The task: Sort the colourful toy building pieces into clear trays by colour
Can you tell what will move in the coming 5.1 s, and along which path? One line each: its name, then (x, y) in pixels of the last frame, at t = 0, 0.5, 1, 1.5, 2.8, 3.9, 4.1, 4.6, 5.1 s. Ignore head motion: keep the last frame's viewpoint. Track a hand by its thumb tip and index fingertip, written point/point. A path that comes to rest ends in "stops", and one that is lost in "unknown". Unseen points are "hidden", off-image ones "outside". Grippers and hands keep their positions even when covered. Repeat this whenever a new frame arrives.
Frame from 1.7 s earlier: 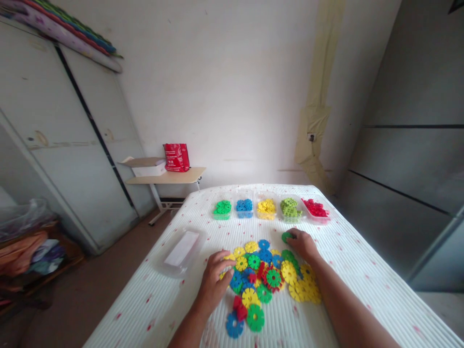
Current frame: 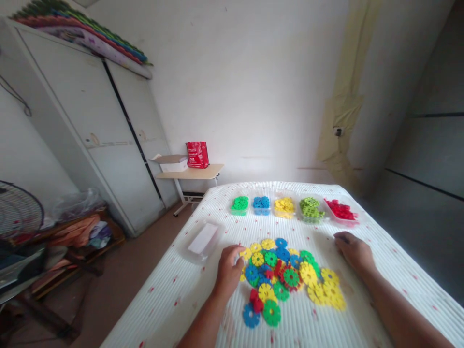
yellow gear-shaped disc: (246, 253) (245, 251) (255, 245) (255, 246) hidden hidden hidden hidden hidden
pile of mixed colourful building pieces: (281, 278) (281, 278) (281, 278) (281, 278) (281, 278) (287, 274) (290, 269) (284, 270) (283, 270)
left hand: (239, 259)/(244, 249) (241, 257)/(244, 250) (252, 247)/(257, 242) (252, 248)/(255, 249) (241, 247)/(244, 242) (281, 313)/(281, 273) (279, 286)/(287, 264) (269, 260)/(272, 250) (253, 252)/(256, 249)
right hand: (338, 240)/(334, 238) (334, 241)/(330, 240) (334, 241)/(330, 240) (333, 240)/(328, 239) (296, 213)/(296, 209) (321, 299)/(310, 266) (313, 269)/(306, 253) (310, 264)/(301, 250) (331, 262)/(321, 254)

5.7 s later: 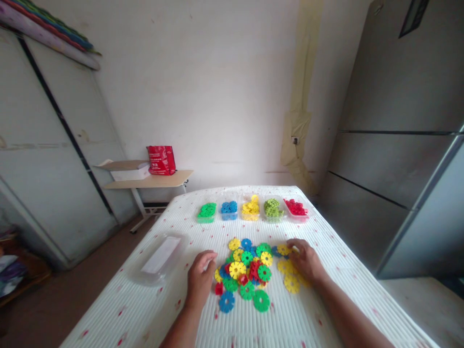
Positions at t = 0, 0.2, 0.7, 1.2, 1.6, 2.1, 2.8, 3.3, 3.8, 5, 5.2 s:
blue gear-shaped disc: hidden hidden (289, 254) (289, 253) (289, 256) (277, 252) (240, 211) hidden hidden hidden hidden
blue gear-shaped disc: (276, 251) (276, 251) (276, 251) (276, 251) (276, 251) (275, 251) (240, 211) hidden hidden hidden hidden
left hand: (214, 260)/(217, 256) (213, 260)/(216, 256) (214, 260)/(217, 256) (213, 259)/(216, 256) (214, 260)/(217, 255) (213, 260)/(217, 256) (211, 261)/(216, 257) (212, 262)/(217, 258) (214, 260)/(218, 255) (241, 207)/(239, 202) (231, 225)/(233, 222)
right hand: (292, 254)/(285, 248) (286, 257)/(278, 249) (300, 251)/(294, 250) (299, 250)/(292, 245) (294, 256)/(289, 252) (282, 251)/(274, 245) (241, 212)/(241, 210) (275, 219)/(274, 220) (300, 237)/(298, 238) stops

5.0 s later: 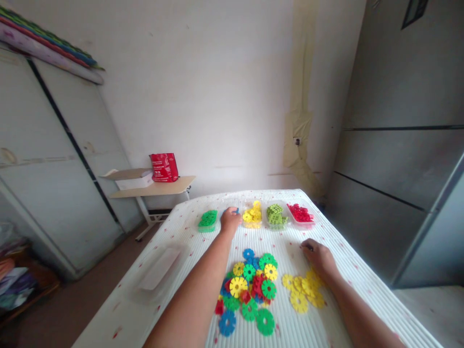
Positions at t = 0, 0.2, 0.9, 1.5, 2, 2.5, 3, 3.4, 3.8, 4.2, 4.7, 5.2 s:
yellow gear-shaped disc: hidden hidden (325, 276) (309, 263) (255, 213) hidden hidden hidden hidden hidden hidden hidden
blue gear-shaped disc: hidden hidden hidden hidden hidden hidden (264, 264) (255, 261) (254, 262) (234, 213) hidden hidden
left hand: (242, 215)/(240, 210) (232, 235)/(234, 232) (212, 275)/(214, 272) (212, 276)/(215, 272) (211, 274)/(214, 271) (211, 275)/(214, 272) (211, 276)/(214, 272) (211, 275)/(214, 272) (212, 277)/(215, 273) (210, 275)/(214, 272) (210, 276)/(215, 272) (212, 278)/(217, 274)
right hand: (306, 248)/(302, 249) (306, 248)/(302, 249) (326, 269)/(317, 262) (308, 267)/(307, 266) (262, 214)/(261, 212) (263, 260)/(258, 252) (269, 265)/(265, 263) (260, 266)/(252, 258) (261, 266)/(258, 262) (240, 214)/(241, 212) (285, 241)/(285, 244) (289, 275)/(286, 274)

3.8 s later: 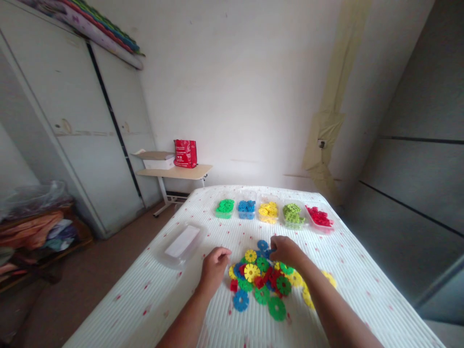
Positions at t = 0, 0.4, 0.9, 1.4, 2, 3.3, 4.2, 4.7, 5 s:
blue gear-shaped disc: (268, 253) (254, 204) hidden hidden hidden hidden hidden hidden hidden
green gear-shaped disc: hidden (285, 265) (285, 265) (285, 265) (285, 265) (252, 237) hidden hidden hidden
left hand: (228, 257)/(231, 255) (227, 255)/(230, 254) (227, 257)/(231, 254) (228, 259)/(233, 256) (230, 259)/(235, 257) (225, 252)/(227, 250) (229, 254)/(232, 250) (249, 258)/(253, 252) (242, 255)/(247, 247)
right hand: (275, 258)/(273, 253) (260, 206)/(260, 204) (302, 240)/(301, 242) (303, 272)/(300, 271) (286, 255)/(279, 248) (257, 236)/(255, 230) (312, 244)/(309, 244) (314, 248)/(310, 247) (314, 248)/(310, 247)

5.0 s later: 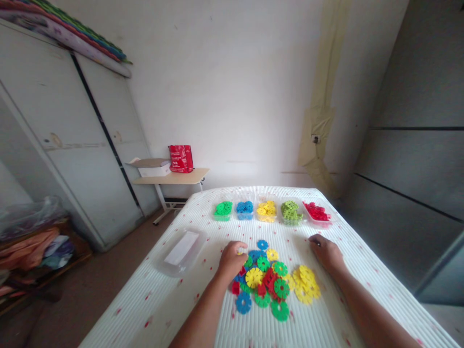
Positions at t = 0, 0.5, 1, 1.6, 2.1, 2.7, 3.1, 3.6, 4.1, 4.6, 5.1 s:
yellow gear-shaped disc: (245, 257) (239, 260) (233, 262) stops
blue gear-shaped disc: (254, 255) (253, 254) (247, 236) hidden hidden hidden hidden hidden hidden hidden hidden
blue gear-shaped disc: (262, 245) (262, 245) (262, 245) (262, 245) (262, 245) (273, 243) (261, 255) (260, 253) (245, 203) hidden hidden
blue gear-shaped disc: hidden hidden (261, 255) (261, 255) (261, 255) (261, 255) (260, 258) (260, 255) (245, 204) hidden hidden
left hand: (243, 257)/(247, 248) (251, 260)/(253, 252) (245, 234)/(245, 235) (231, 227)/(231, 227) (222, 258)/(224, 256) (221, 259)/(224, 255) (220, 259)/(224, 256) (220, 259)/(224, 256) (219, 258)/(224, 255) (220, 260)/(224, 257) (241, 266)/(247, 259)
right hand: (313, 243)/(309, 242) (313, 243)/(310, 243) (313, 244)/(309, 244) (313, 244)/(309, 244) (280, 240)/(274, 236) (274, 244)/(271, 241) (264, 259)/(256, 254) (264, 258)/(261, 255) (251, 206)/(252, 201) (290, 239)/(289, 242) (301, 246)/(298, 247)

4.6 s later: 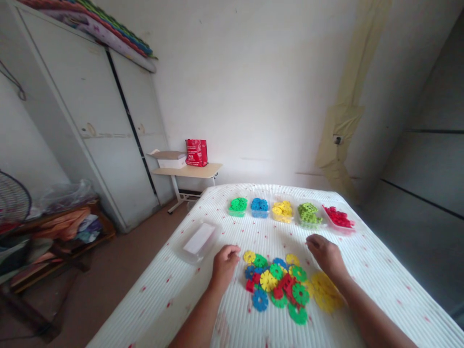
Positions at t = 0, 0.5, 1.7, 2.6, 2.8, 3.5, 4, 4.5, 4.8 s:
yellow gear-shaped disc: (249, 257) (249, 257) (249, 257) (249, 257) (249, 257) (248, 259) (250, 260) (286, 207) hidden
green gear-shaped disc: (260, 262) (261, 260) (238, 206) hidden hidden hidden hidden hidden hidden
yellow gear-shaped disc: (292, 260) (292, 260) (292, 260) (293, 260) (293, 259) (249, 256) (251, 258) (286, 205) hidden
left hand: (237, 254)/(240, 251) (257, 263)/(263, 256) (239, 210)/(236, 204) (234, 255)/(239, 249) (234, 255)/(238, 249) (229, 250)/(233, 246) (231, 250)/(233, 247) (232, 250)/(235, 247) (234, 252)/(238, 249)
right hand: (310, 242)/(307, 245) (320, 250)/(316, 251) (320, 250)/(316, 251) (294, 260)/(288, 254) (295, 263)/(291, 257) (250, 259)/(243, 254) (253, 267)/(248, 256) (284, 215)/(284, 210) (307, 236)/(306, 233)

